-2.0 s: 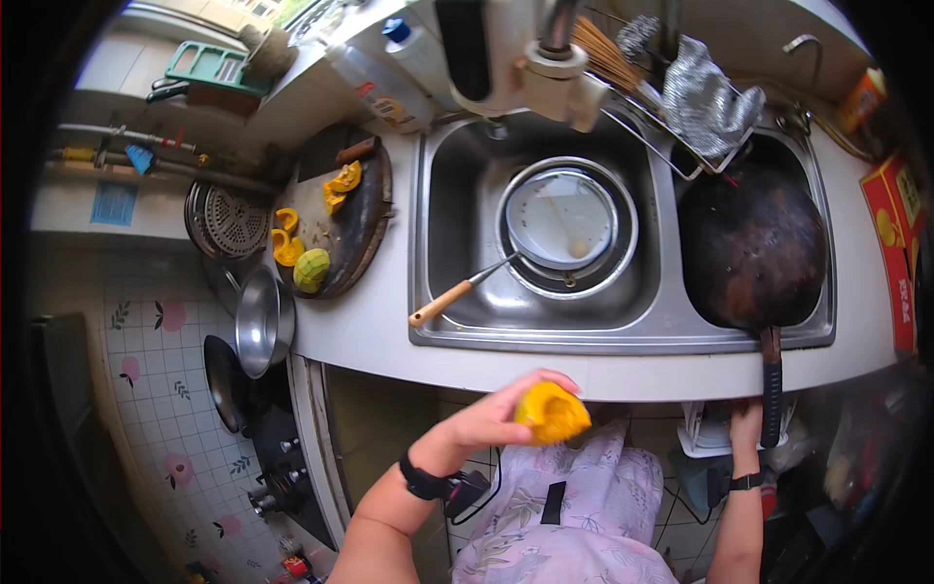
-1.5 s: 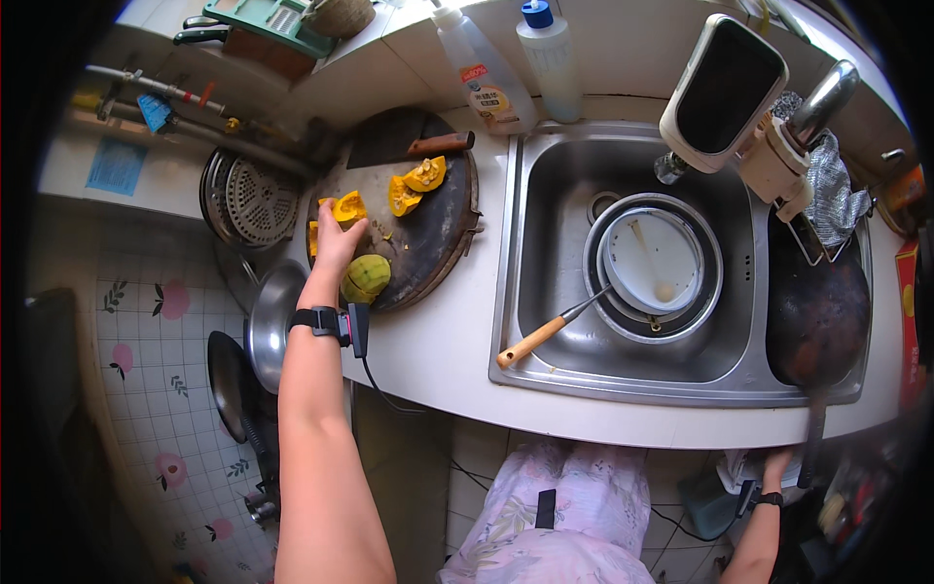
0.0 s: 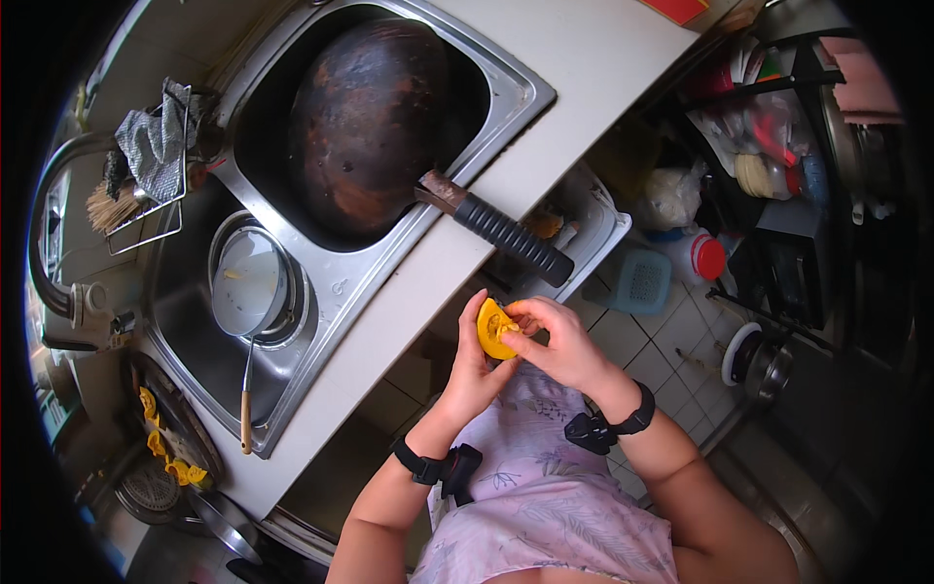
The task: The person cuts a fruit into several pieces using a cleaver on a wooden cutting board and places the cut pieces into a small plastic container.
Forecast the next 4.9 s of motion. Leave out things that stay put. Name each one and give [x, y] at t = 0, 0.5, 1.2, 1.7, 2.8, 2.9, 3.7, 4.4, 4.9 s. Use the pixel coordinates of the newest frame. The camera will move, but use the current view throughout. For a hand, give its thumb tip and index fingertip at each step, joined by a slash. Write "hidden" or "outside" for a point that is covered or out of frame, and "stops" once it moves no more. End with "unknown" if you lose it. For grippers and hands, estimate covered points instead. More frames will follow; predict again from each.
yellow pumpkin piece: [496, 330] [515, 317] [518, 288] hidden [517, 296] [518, 297] [376, 434] [168, 450] [168, 449]
left hand: [517, 360]/[483, 292] [476, 306]/[497, 294] [489, 280]/[516, 273] [484, 281]/[512, 273] [485, 280]/[519, 274] [487, 279]/[522, 272] [401, 464]/[405, 389] [178, 446]/[167, 446] [211, 465]/[196, 466]
right hand: [507, 336]/[514, 312] [513, 343]/[511, 303] [494, 297]/[503, 282] [493, 288]/[496, 282] [499, 288]/[501, 290] [507, 249]/[505, 263] [519, 267]/[520, 240] [591, 216]/[588, 195] [575, 226]/[569, 211]

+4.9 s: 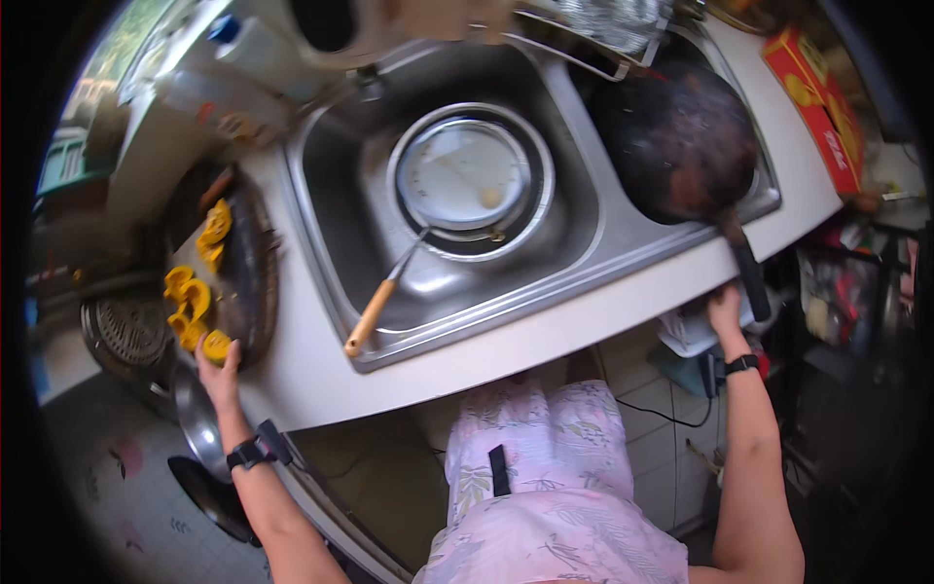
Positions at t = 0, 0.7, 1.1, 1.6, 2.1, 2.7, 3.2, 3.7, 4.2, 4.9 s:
green-skinned pumpkin piece: [217, 347] [693, 342] [722, 314] [719, 302] [712, 310] [704, 320] [704, 315] [699, 313] stops
left hand: [233, 345]/[209, 335] [660, 323]/[674, 328] [679, 302]/[696, 309] [668, 296]/[686, 297] [669, 296]/[686, 301] [665, 296]/[682, 298] [667, 292]/[687, 297] [672, 289]/[690, 295] [674, 293]/[689, 302] [681, 290]/[686, 303]
right hand: [713, 294]/[714, 280] [707, 320]/[703, 308] [695, 320]/[701, 306] [694, 304]/[699, 293] [683, 304]/[684, 301] [681, 302]/[682, 305] [677, 301]/[682, 305] [703, 287]/[701, 290] [698, 288]/[695, 277] [694, 317]/[695, 310]

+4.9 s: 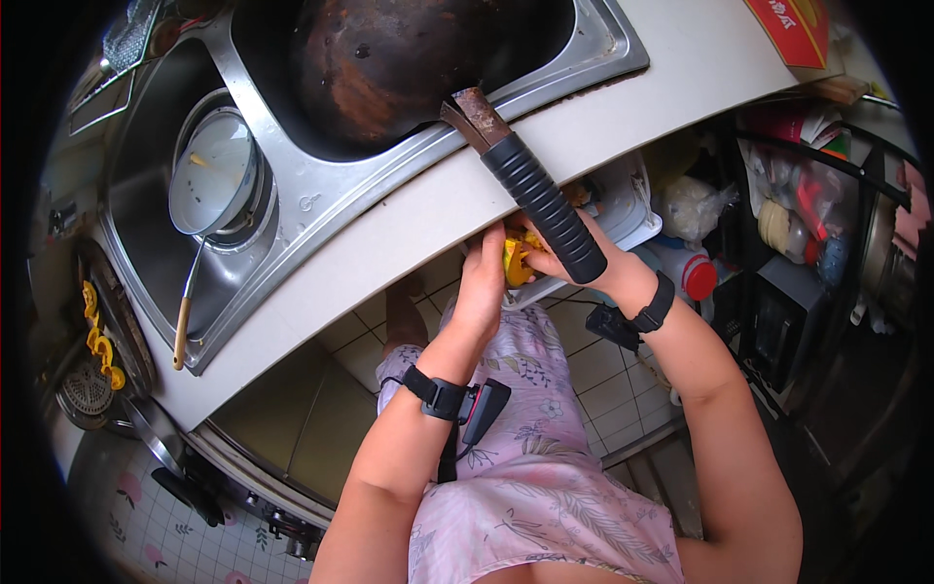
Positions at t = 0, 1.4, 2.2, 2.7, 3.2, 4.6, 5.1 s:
green-skinned pumpkin piece: [515, 261] [267, 404] [119, 378] stops
yellow pumpkin piece: hidden [91, 319] [91, 319] [90, 328] [334, 423] hidden hidden
left hand: [486, 220]/[519, 230] [237, 421]/[298, 344] [113, 352]/[105, 348] [110, 316]/[98, 312] [360, 461]/[363, 354] [488, 240]/[521, 233] [480, 229]/[515, 226]
right hand: [523, 253]/[529, 242] [565, 218]/[570, 221] [611, 205]/[616, 189] [589, 209]/[595, 200] [555, 224]/[555, 209] [497, 251]/[509, 249] [497, 237]/[506, 242]

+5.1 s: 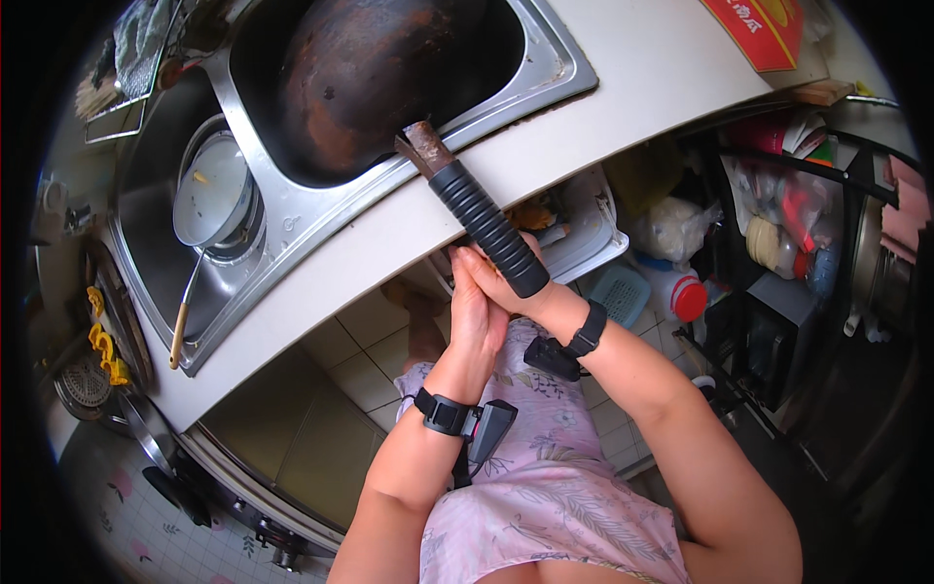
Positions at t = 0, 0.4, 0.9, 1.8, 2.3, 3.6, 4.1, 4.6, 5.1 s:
yellow pumpkin piece: hidden [499, 285] [450, 345] [466, 301] [522, 280] [260, 388] [105, 360] hidden hidden
left hand: [451, 251]/[484, 248] [470, 255]/[499, 252] [427, 361]/[478, 304] [495, 335]/[463, 267] [535, 289]/[511, 239] [310, 415]/[264, 344] [129, 343]/[108, 343] [116, 291]/[95, 283] [108, 301]/[101, 284]
right hand: [464, 258]/[474, 263] [481, 254]/[485, 260] [511, 251]/[499, 233] [534, 240]/[526, 248] [513, 268]/[516, 261] [505, 236]/[510, 226] [559, 223]/[559, 199] [537, 239]/[537, 223] [552, 232]/[556, 218]

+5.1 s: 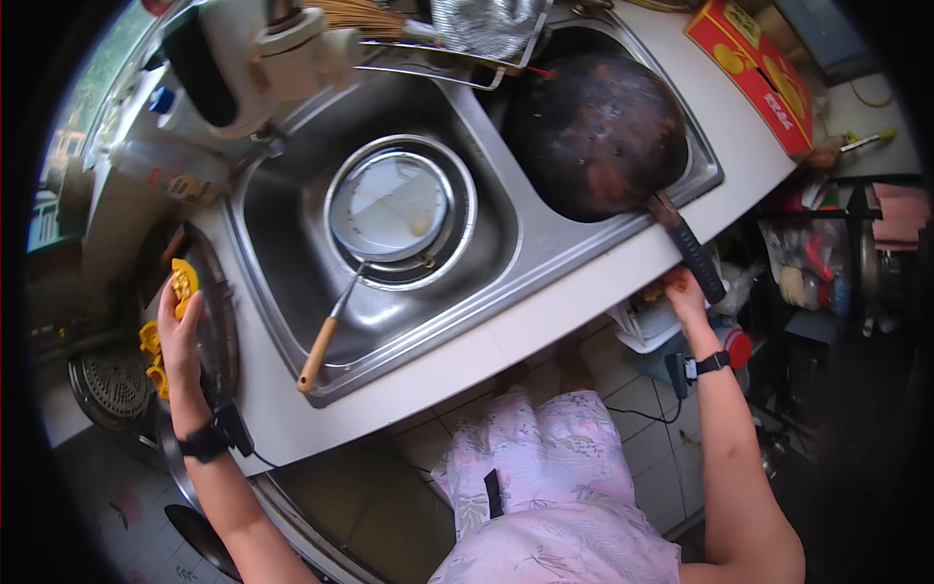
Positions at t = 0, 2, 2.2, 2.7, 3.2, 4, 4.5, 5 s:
yellow pumpkin piece: [184, 283] [654, 305] [652, 303] [644, 305] [645, 302] [645, 318] [649, 325] [620, 379]
left hand: [198, 297]/[186, 275] [618, 300]/[638, 292] [616, 300]/[636, 293] [608, 302]/[627, 294] [607, 301]/[629, 295] [612, 311]/[634, 302] [627, 316]/[626, 302] [585, 377]/[592, 355]
right hand: [661, 285]/[663, 275] [631, 307]/[645, 309] [630, 306]/[645, 310] [621, 307]/[629, 310] [620, 310]/[633, 315] [648, 284]/[644, 278] [637, 307]/[637, 307] [633, 292]/[626, 283]

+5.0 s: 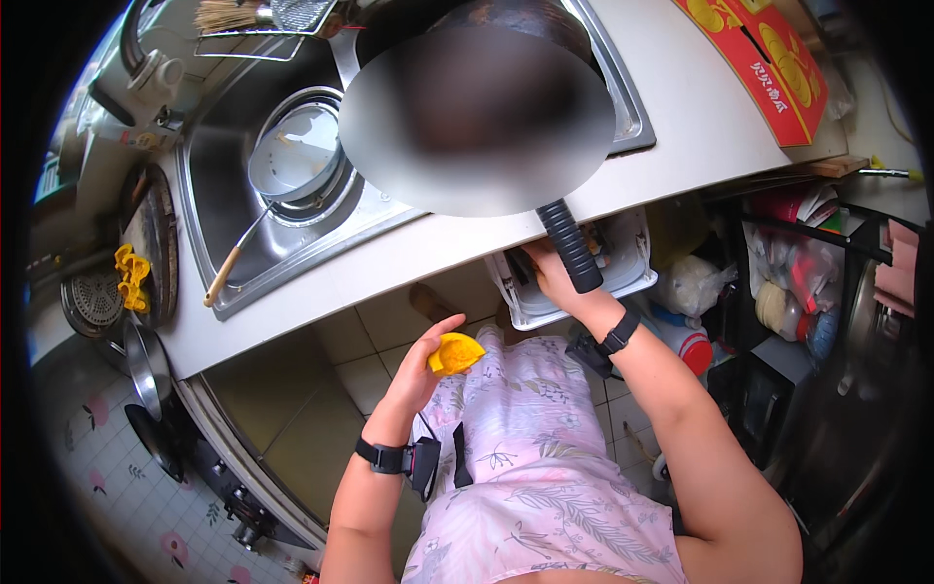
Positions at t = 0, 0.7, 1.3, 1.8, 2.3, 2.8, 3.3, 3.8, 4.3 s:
yellow pumpkin piece: [457, 353] [335, 392] [241, 404] [221, 383] [231, 357] [203, 389] [207, 389] [205, 387] [206, 361]
left hand: [439, 341]/[465, 320] [309, 383]/[342, 354] [222, 400]/[240, 372] [204, 369]/[228, 341] [206, 346]/[236, 325] [184, 384]/[203, 362] [188, 389]/[205, 366] [186, 385]/[202, 362] [183, 362]/[207, 335]
right hand: [538, 263]/[530, 251] [555, 269]/[523, 269] [331, 263]/[309, 245] [601, 252]/[611, 249] [491, 246]/[479, 254] [341, 144]/[337, 153] [359, 149]/[360, 158] [296, 131]/[305, 143] [280, 164]/[271, 161]

